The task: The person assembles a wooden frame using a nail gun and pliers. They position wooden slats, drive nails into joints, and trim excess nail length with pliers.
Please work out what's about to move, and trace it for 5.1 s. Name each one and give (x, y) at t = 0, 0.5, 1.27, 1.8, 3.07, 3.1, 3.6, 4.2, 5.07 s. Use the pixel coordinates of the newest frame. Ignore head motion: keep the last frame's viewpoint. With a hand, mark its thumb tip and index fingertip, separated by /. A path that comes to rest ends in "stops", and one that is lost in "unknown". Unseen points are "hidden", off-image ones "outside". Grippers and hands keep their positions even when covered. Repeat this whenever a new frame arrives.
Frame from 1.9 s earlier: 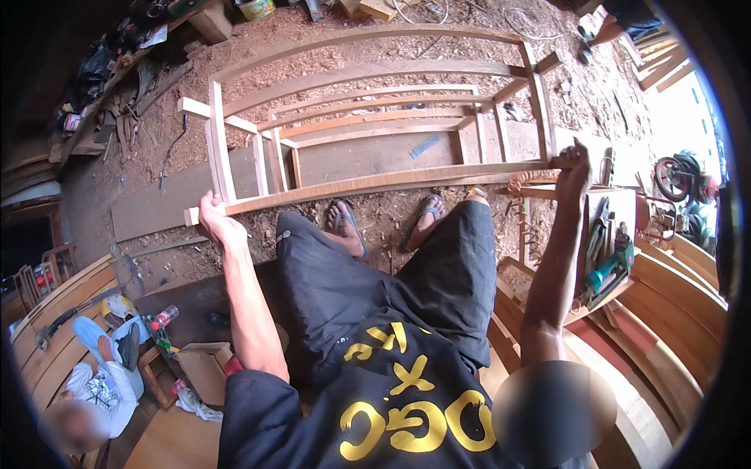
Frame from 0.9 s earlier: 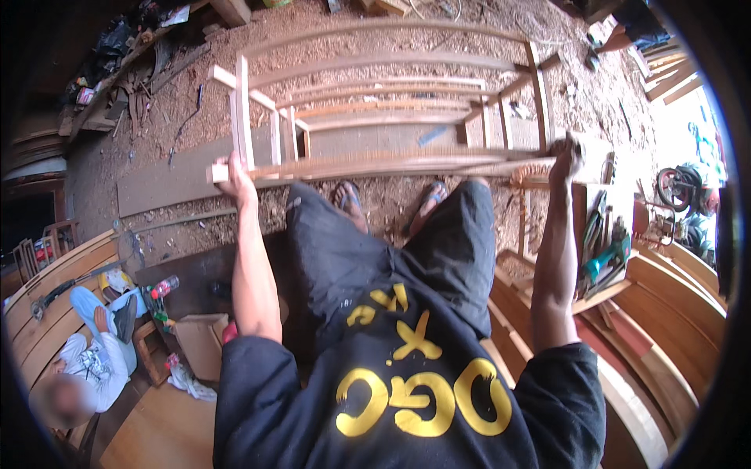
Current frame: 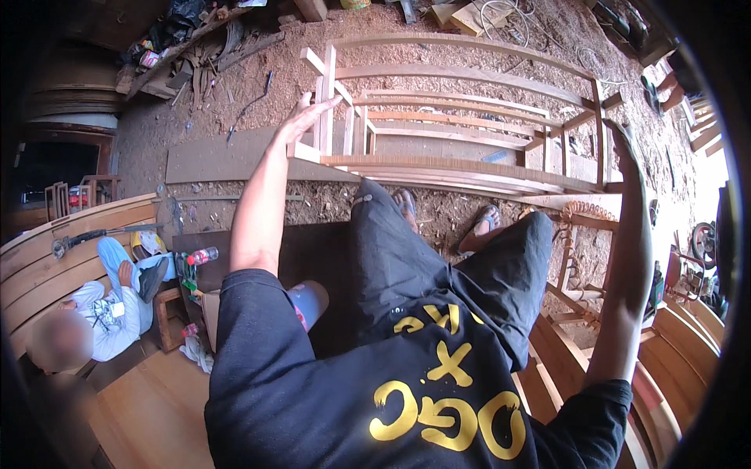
left hand: (334, 101)/(312, 97) (341, 88)/(340, 108) stops
right hand: (606, 123)/(611, 120) (604, 154)/(613, 160) stops

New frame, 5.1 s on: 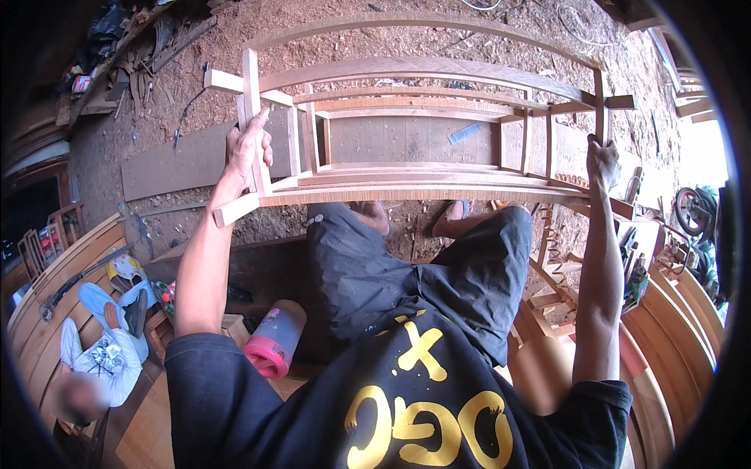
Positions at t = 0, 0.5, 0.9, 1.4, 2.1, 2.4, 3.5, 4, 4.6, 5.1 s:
wooden slat frame: (419, 121) (424, 114) (433, 112) (435, 132) (438, 143) (431, 148) (437, 145) (498, 185) (550, 253) (534, 263)
left hand: (264, 112)/(267, 122) (259, 122)/(251, 111) (210, 62)/(214, 65) (217, 123)/(212, 108) (239, 144)/(207, 125) (244, 176)/(207, 152) (382, 219)/(383, 212) (184, 426)/(200, 320) unknown
right hand: (591, 139)/(603, 146) (597, 119)/(599, 121) (619, 91)/(614, 92) (618, 157)/(616, 144) (573, 114)/(580, 92) (477, 71)/(491, 48) (533, 132)/(549, 167) (508, 335)/(524, 342) (450, 404)/(457, 396) (537, 456)/(561, 406)

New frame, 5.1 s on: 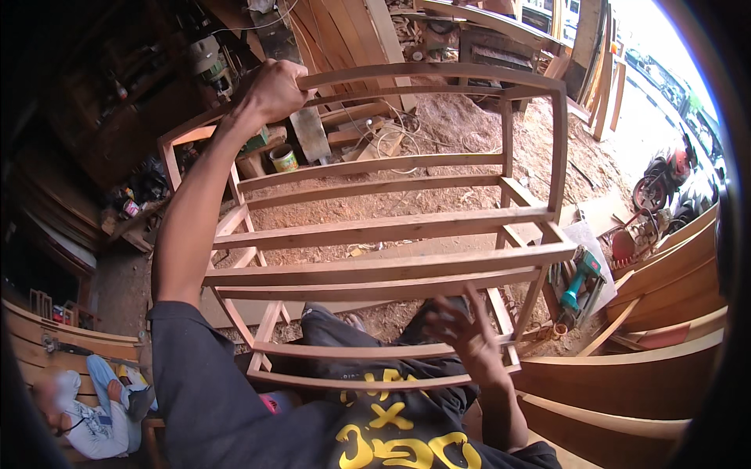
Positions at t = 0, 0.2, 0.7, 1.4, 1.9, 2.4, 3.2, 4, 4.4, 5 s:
wooden slat frame: (375, 229) (358, 207) (358, 189) (372, 221) (376, 228) (363, 234) stops
left hand: (316, 86)/(300, 87) (300, 67)/(286, 70) (332, 182)/(323, 173) (340, 237)/(334, 226) (350, 245)/(343, 235) (350, 266)/(345, 255) (379, 331)/(379, 328) (307, 231)/(307, 232) stops
right hand: (473, 340)/(460, 294) (487, 245)/(441, 244) (425, 229)/(421, 237) (415, 265)/(411, 273) (423, 275)/(420, 281) (411, 297)/(411, 297) (355, 254)/(369, 223) (340, 197)/(356, 171) (347, 199)/(355, 173) (359, 211)/(371, 197)

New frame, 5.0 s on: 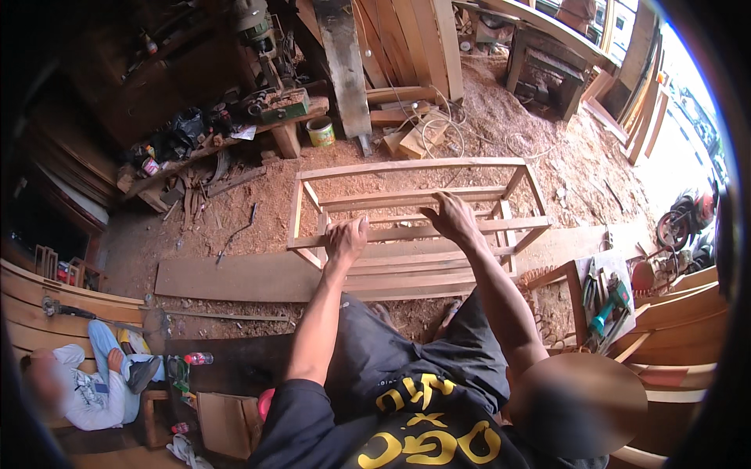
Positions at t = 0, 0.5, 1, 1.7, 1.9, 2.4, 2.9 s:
teal nail gun: (611, 306) (611, 306) (613, 295) (636, 300) (631, 318) (620, 305) (624, 300)
left hand: (364, 220)/(361, 226) (488, 373)/(545, 335) (442, 285)/(460, 290) (403, 330)/(404, 338) (400, 335)/(401, 340) (403, 331)/(404, 336) (405, 332)/(405, 336)
right hand: (421, 209)/(434, 195) (466, 329)/(473, 315) (597, 308)/(612, 309) (626, 311)/(634, 307) (623, 323)/(630, 321) (610, 315)/(621, 309) (619, 308)/(628, 303)

